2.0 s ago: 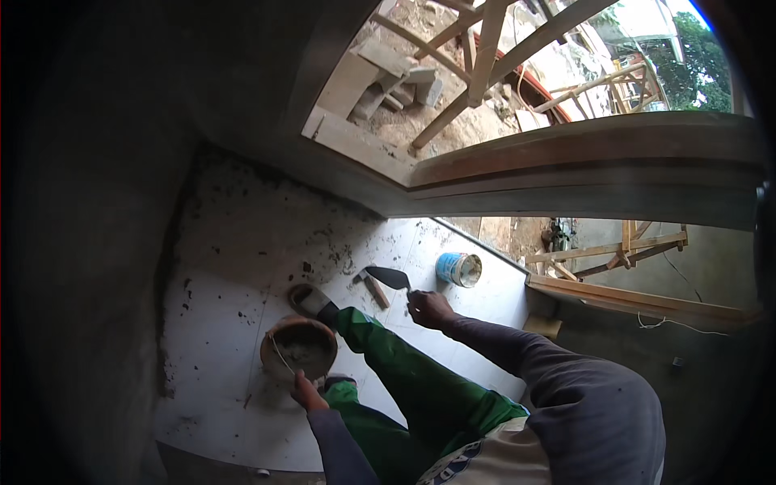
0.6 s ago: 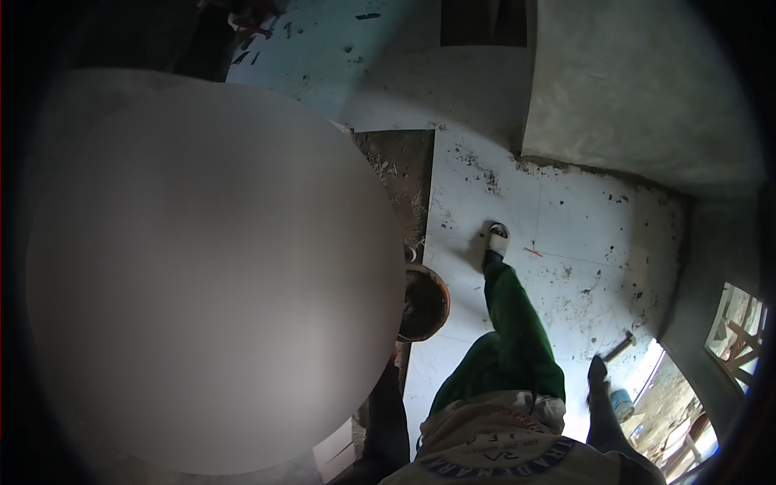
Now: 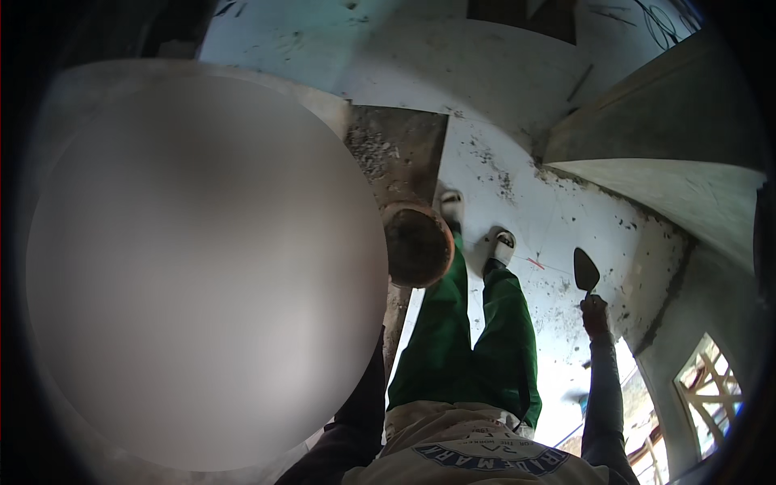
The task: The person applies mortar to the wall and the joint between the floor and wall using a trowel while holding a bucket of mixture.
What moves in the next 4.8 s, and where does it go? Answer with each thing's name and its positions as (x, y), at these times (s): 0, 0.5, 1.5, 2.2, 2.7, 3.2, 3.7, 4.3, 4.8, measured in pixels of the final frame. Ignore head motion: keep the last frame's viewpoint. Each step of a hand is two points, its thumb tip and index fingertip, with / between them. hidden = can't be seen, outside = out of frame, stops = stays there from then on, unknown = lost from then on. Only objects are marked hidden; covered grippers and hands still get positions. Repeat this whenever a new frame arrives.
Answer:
orange mortar bucket: (416, 245) (411, 169) (388, 165) (425, 146) (387, 162) (378, 158) (372, 158) stops
wooden-handled trowel: (587, 274) (558, 289) (486, 144) (444, 150) (483, 138) (512, 157) (526, 159) (531, 149) (521, 155)
left hand: (375, 253)/(383, 255) (383, 169)/(391, 174) (358, 160)/(357, 156) (396, 139)/(401, 146) (365, 161)/(360, 161) (357, 160)/(351, 155) stops
right hand: (587, 301)/(586, 305) (549, 309)/(549, 318) (493, 163)/(496, 161) (443, 157)/(447, 160) (488, 154)/(493, 158) (511, 176)/(516, 181) (529, 171)/(525, 176) (535, 159)/(531, 162) (521, 166)/(520, 175)

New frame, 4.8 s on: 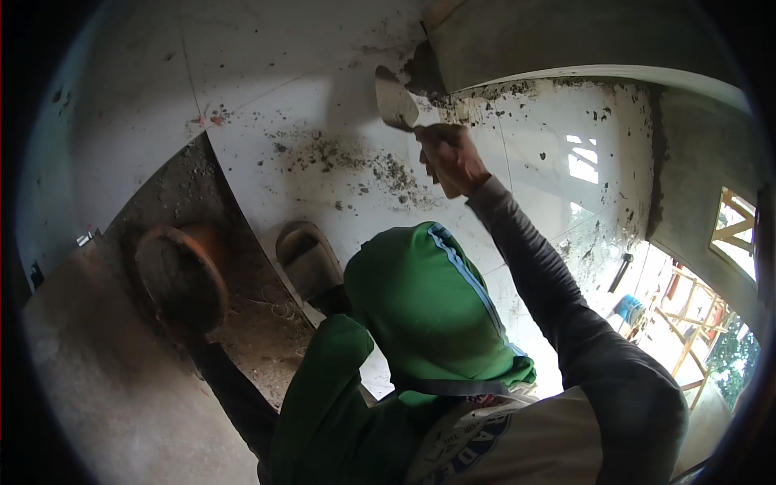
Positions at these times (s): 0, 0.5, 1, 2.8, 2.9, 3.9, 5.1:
wooden-handled trowel: (399, 107) (418, 110) (434, 121) (444, 71) (447, 74) (480, 123) (332, 171)
left hand: (165, 311)/(162, 302) (164, 312)/(156, 306) (164, 311)/(153, 306) (170, 317)/(154, 315) (170, 317)/(154, 314) (158, 315)/(143, 310) (155, 317)/(151, 311)
right hand: (417, 131)/(421, 148) (427, 158)/(428, 160) (415, 163)/(421, 158) (428, 118)/(429, 132) (431, 120)/(431, 135) (499, 175)/(500, 168) (379, 182)/(374, 178)

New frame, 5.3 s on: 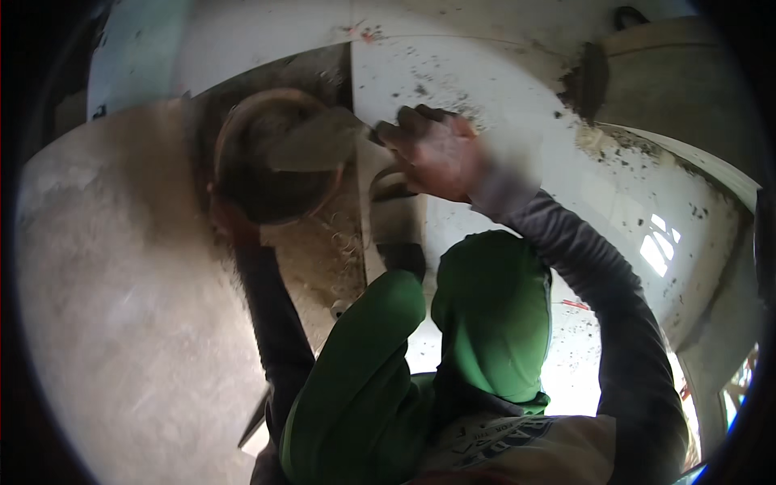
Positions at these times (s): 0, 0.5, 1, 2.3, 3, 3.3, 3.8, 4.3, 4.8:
orange mortar bucket: (279, 158) (268, 150) (256, 15) outside outside stops
wooden-handled trowel: (318, 142) (566, 84) (608, 135) outside outside outside (574, 22) outside outside
black bag with strap: (629, 17) (629, 17) (629, 17) (629, 17) (629, 17) (629, 17) (629, 17) (629, 17) (700, 109)
left hand: (212, 188)/(224, 180) (200, 159)/(222, 155) (203, 36)/(222, 48) outside outside outside unknown
right hand: (407, 154)/(392, 131) (561, 135)/(568, 141) (586, 184)/(591, 184) outside/(415, 21) outside outside (554, 23)/(535, 23) outside/(552, 15) (642, 84)/(654, 95)

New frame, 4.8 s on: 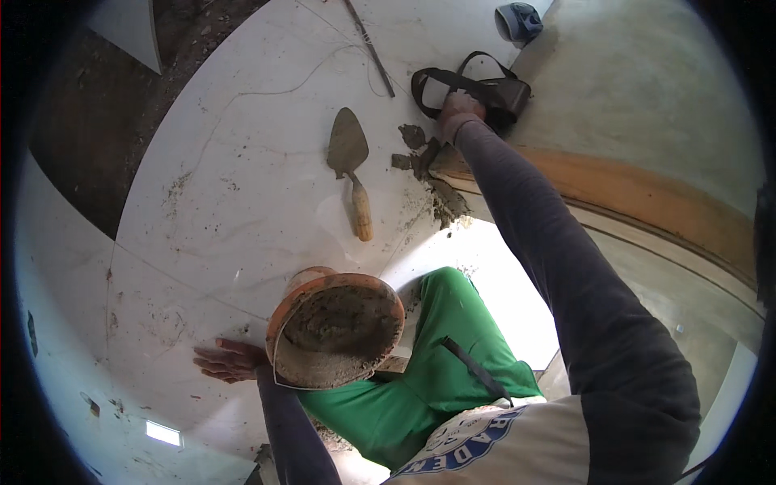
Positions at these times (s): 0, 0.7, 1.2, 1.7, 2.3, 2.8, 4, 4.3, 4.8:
wooden-handled trowel: (349, 155) (349, 155) (371, 165) (419, 160) (428, 159) (415, 171) (433, 166) (446, 163) (429, 171)
black bag with strap: (495, 97) (509, 83) (509, 83) (509, 83) (509, 83) (509, 83) (509, 83) (509, 83) hidden
right hand: (445, 114)/(454, 106) (423, 80)/(439, 81) (369, 195)/(367, 200) (418, 176)/(412, 181) (424, 175)/(416, 174) (406, 193)/(397, 198) (437, 184)/(425, 191) (448, 188)/(436, 194) (437, 208)/(426, 217)

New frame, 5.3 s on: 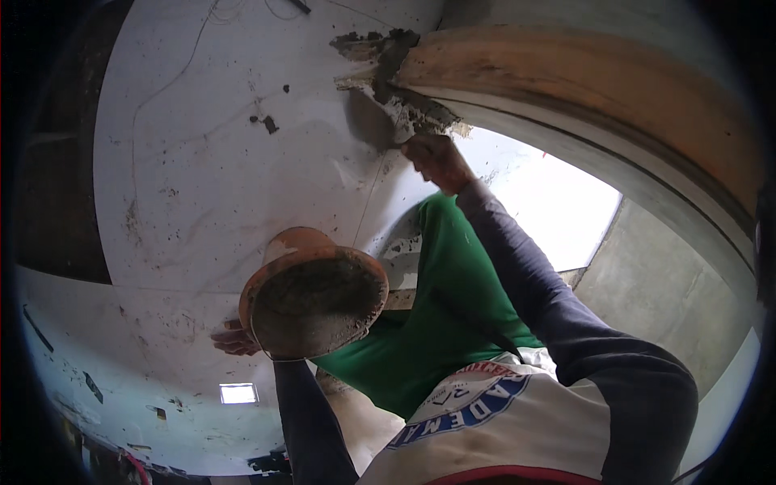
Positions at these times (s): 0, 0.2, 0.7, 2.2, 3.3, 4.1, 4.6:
wooden-handled trowel: (375, 122) (396, 116) (418, 121) (434, 134) (482, 139) (461, 133) (419, 123)
right hand: (405, 147)/(409, 158) (423, 138)/(427, 137) (448, 147)/(446, 152) (452, 177)/(457, 168) (478, 175)/(484, 171) (461, 167)/(467, 165) (442, 176)/(450, 164)

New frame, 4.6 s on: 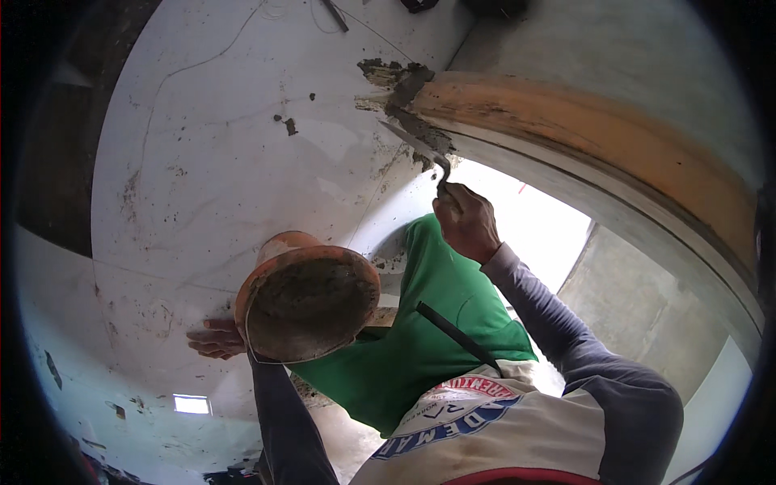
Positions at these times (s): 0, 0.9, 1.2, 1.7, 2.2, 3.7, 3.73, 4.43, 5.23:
wooden-handled trowel: (423, 149) (403, 117) (398, 115) (410, 126) (417, 149) (332, 13) (353, 20) (383, 83) (385, 86)
left hand: (204, 320)/(189, 335) (203, 321)/(188, 334) (204, 320)/(188, 335) (207, 320)/(190, 334) (209, 316)/(193, 331) (151, 160)/(121, 186) stops
right hand: (438, 198)/(445, 189) (394, 146)/(395, 155) (395, 158)/(395, 170) (408, 159)/(402, 167) (412, 193)/(414, 203) (383, 20)/(381, 11) (401, 30)/(396, 19) (433, 85)/(434, 78) (433, 84)/(433, 77)

